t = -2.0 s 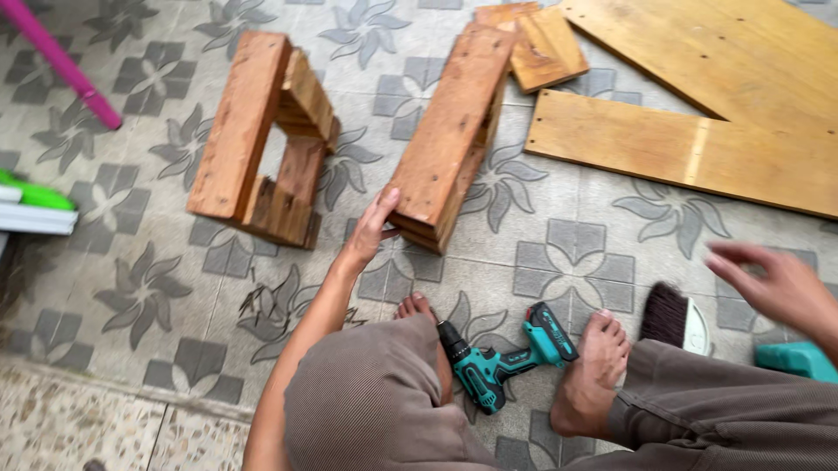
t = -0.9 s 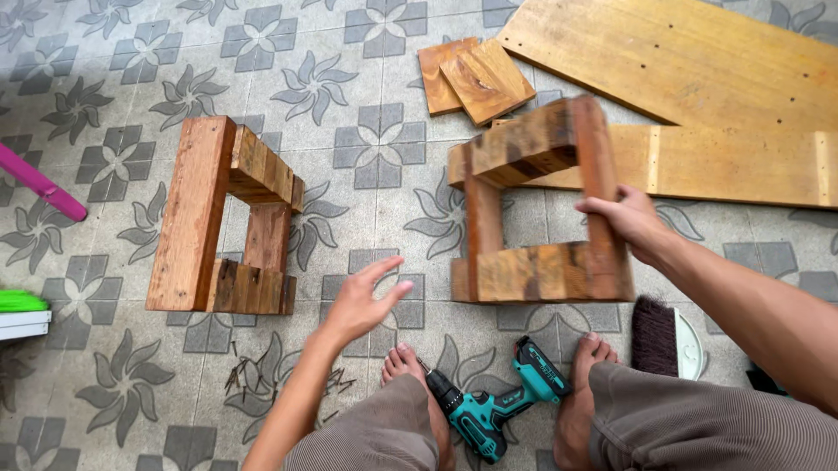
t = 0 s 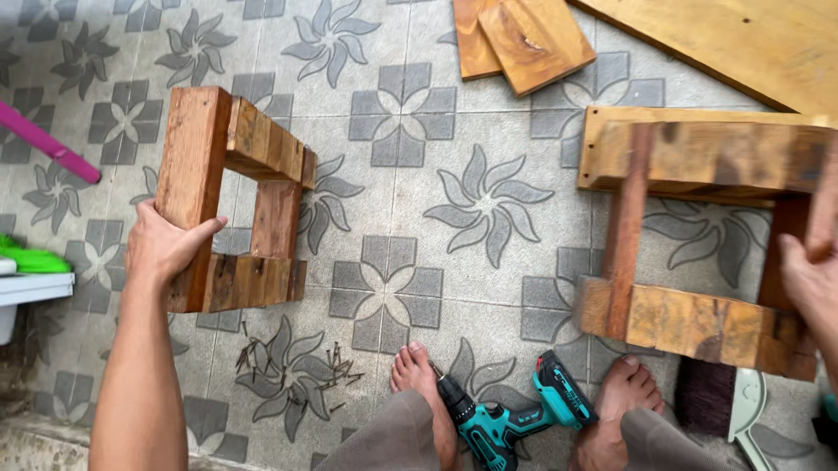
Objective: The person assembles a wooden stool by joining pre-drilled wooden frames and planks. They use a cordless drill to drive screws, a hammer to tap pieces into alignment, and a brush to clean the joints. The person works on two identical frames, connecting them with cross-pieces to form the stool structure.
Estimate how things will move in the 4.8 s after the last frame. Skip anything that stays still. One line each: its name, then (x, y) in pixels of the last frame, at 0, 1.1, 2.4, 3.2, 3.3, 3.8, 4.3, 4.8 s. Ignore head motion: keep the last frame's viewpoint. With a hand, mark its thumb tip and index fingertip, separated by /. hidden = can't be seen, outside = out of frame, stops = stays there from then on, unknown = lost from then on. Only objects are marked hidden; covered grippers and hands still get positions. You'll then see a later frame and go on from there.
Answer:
wooden stool frame: (714, 246) (708, 246) (678, 262) stops
wooden stool frame: (236, 203) (447, 194) (451, 233) stops
left hand: (223, 227)/(146, 204) (496, 183)/(451, 175) (366, 266)/(371, 257) (387, 293)/(381, 270) (378, 303)/(376, 281) (365, 282)/(361, 273) (352, 291)/(342, 282) (359, 298)/(349, 283)
right hand: (774, 238)/(802, 251) (750, 247)/(785, 225) (718, 445)/(730, 445) (774, 323)/(763, 289) (787, 319)/(789, 297) (780, 285)/(809, 290) (806, 293)/(813, 274) (822, 289)/outside

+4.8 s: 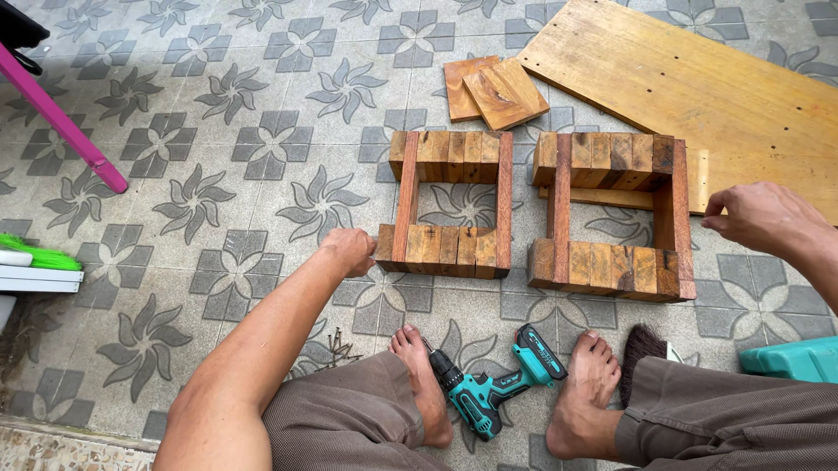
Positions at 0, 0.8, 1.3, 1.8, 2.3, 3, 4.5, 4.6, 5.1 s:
pale green hand brush with dark bristles: (651, 348) (651, 348) (651, 348) (651, 348) (651, 348) (651, 348) (706, 369) (719, 358) (538, 231)
left hand: (372, 264)/(363, 254) (374, 266)/(363, 257) (373, 266)/(370, 246) (399, 270)/(410, 199) (394, 270)/(407, 202) (395, 269)/(409, 202) (478, 234)/(464, 243) (476, 232)/(464, 242) (467, 225)/(465, 235)
right hand: (705, 225)/(718, 223) (710, 222)/(724, 223) (712, 223)/(725, 221) (689, 240)/(715, 156) (690, 240)/(717, 157) (697, 239)/(723, 160) (711, 403)/(726, 397) (721, 386)/(737, 376) (573, 241)/(582, 231)

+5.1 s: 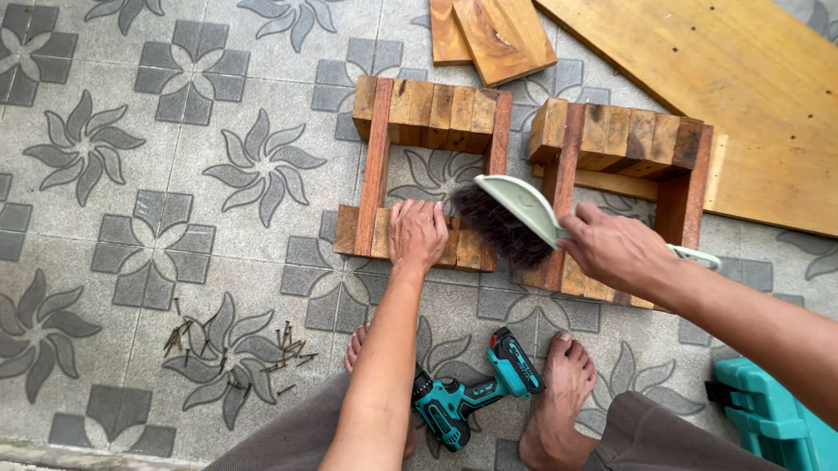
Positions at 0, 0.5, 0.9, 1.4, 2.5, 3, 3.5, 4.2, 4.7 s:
pale green hand brush with dark bristles: (524, 220) (723, 198) (612, 215) (620, 89) (624, 87) (513, 118) (549, 85) (446, 127) (520, 47)
right hand: (568, 244)/(577, 229) (667, 274)/(676, 265) (665, 243)/(665, 226) (628, 124)/(633, 125) (652, 98)/(678, 92) (551, 151)/(564, 163) (581, 135)/(589, 144) (501, 129)/(507, 128) (541, 74)/(554, 83)

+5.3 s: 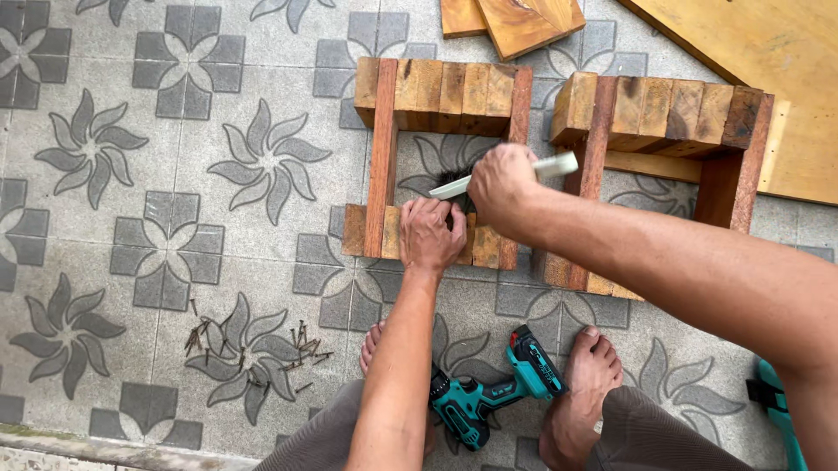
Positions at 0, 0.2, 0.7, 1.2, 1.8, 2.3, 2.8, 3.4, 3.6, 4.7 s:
wooden stool frame: (439, 162) (439, 161) (438, 158) (425, 162) (310, 129) (291, 121) (287, 117) (284, 117) (286, 115) (284, 127)
pale green hand brush with dark bristles: (465, 183) (466, 145) (622, 119) (638, 84) (404, 200) (256, 117) (419, 164) (374, 185) (322, 155) (376, 208)
left hand: (454, 205)/(450, 209) (472, 213)/(458, 207) (394, 177)/(369, 172) (518, 202)/(494, 191) (285, 141)/(244, 142) (273, 135)/(219, 132) (271, 134)/(208, 121) (269, 134)/(205, 123) (267, 132)/(201, 118) (267, 128)/(207, 116)
right hand: (498, 190)/(513, 181) (502, 151)/(526, 146) (719, 150)/(710, 115) (712, 158)/(716, 147) (465, 239)/(471, 226) (310, 164)/(312, 162) (430, 211)/(425, 213) (409, 207)/(408, 220) (350, 165)/(364, 182) (385, 230)/(371, 261)

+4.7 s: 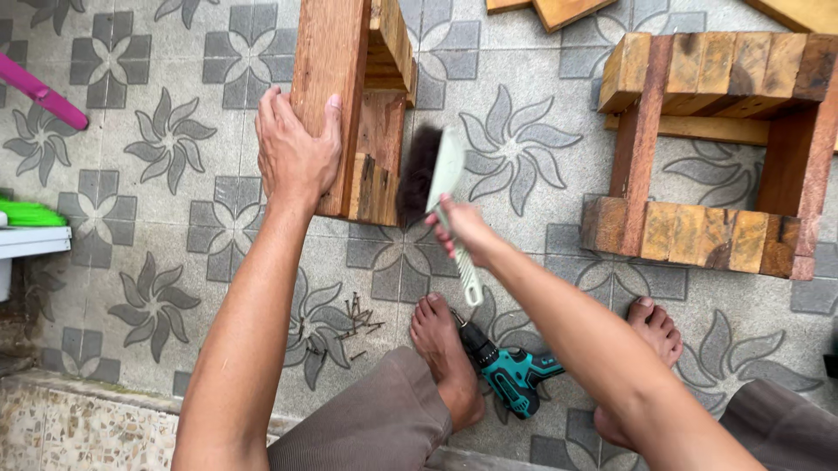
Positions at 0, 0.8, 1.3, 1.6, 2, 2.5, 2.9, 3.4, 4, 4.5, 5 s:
wooden stool frame: (711, 154) (711, 154) (711, 154) (711, 154) (711, 154) (731, 137) (735, 135) (727, 109) (736, 105) (736, 98) (743, 96)
wooden stool frame: (351, 102) (362, 86) (366, 98) (366, 99) (388, 97) stops
pale green hand brush with dark bristles: (439, 183) (438, 144) (668, 106) outside outside outside stops
left hand: (336, 102)/(287, 96) (340, 97)/(293, 96) (345, 103)/(295, 95) (338, 101)/(291, 93) (454, 139)/(431, 141) (675, 179)/(632, 165) (644, 171)/(628, 182) (595, 158)/(586, 155) (780, 199)/(778, 180) (766, 176)/(756, 173) (782, 187)/(777, 180)
right hand: (447, 204)/(434, 235) (442, 156)/(451, 190) (699, 147)/(709, 144) outside outside outside/(814, 204) outside/(812, 188) (836, 153)/outside (794, 148)/(822, 112) (810, 149)/(824, 114) (799, 148)/(826, 114)

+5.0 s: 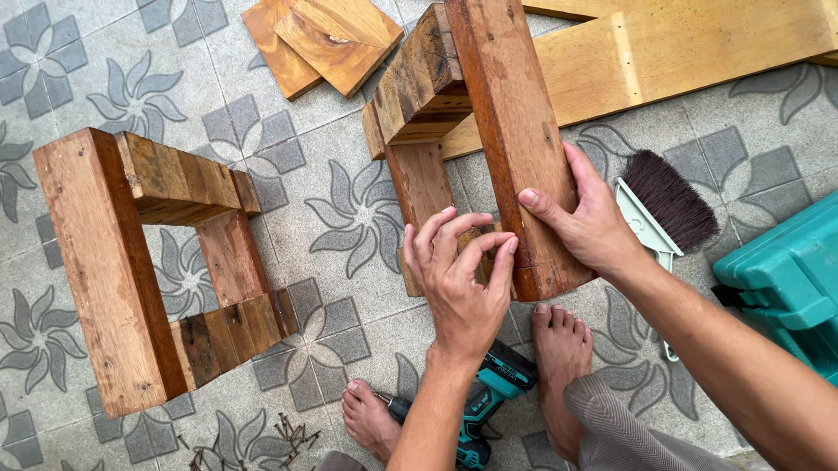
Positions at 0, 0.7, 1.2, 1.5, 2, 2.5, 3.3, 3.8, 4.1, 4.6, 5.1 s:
wooden stool frame: (475, 153) (464, 161) (414, 154) (415, 164) (433, 166) (466, 168) (496, 172) (494, 187) (499, 183) (467, 215) (443, 215)
left hand: (514, 244)/(507, 239) (368, 251)/(375, 249) (537, 304)/(527, 290) (807, 278)/(770, 265) (420, 281)/(413, 234) (467, 283)/(437, 228) (467, 258)/(418, 228) (448, 258)/(393, 238) (433, 263)/(409, 246) (435, 242)/(399, 228) (387, 266)/(379, 261)
right hand: (523, 196)/(548, 143) (508, 198)/(513, 144) (454, 221)/(452, 161) (447, 218)/(451, 163) (470, 214)/(465, 167) (549, 179)/(529, 161) (567, 206)/(583, 193) (562, 219)/(585, 203) (567, 218)/(582, 205) (551, 243)/(564, 208) (528, 243)/(536, 204)

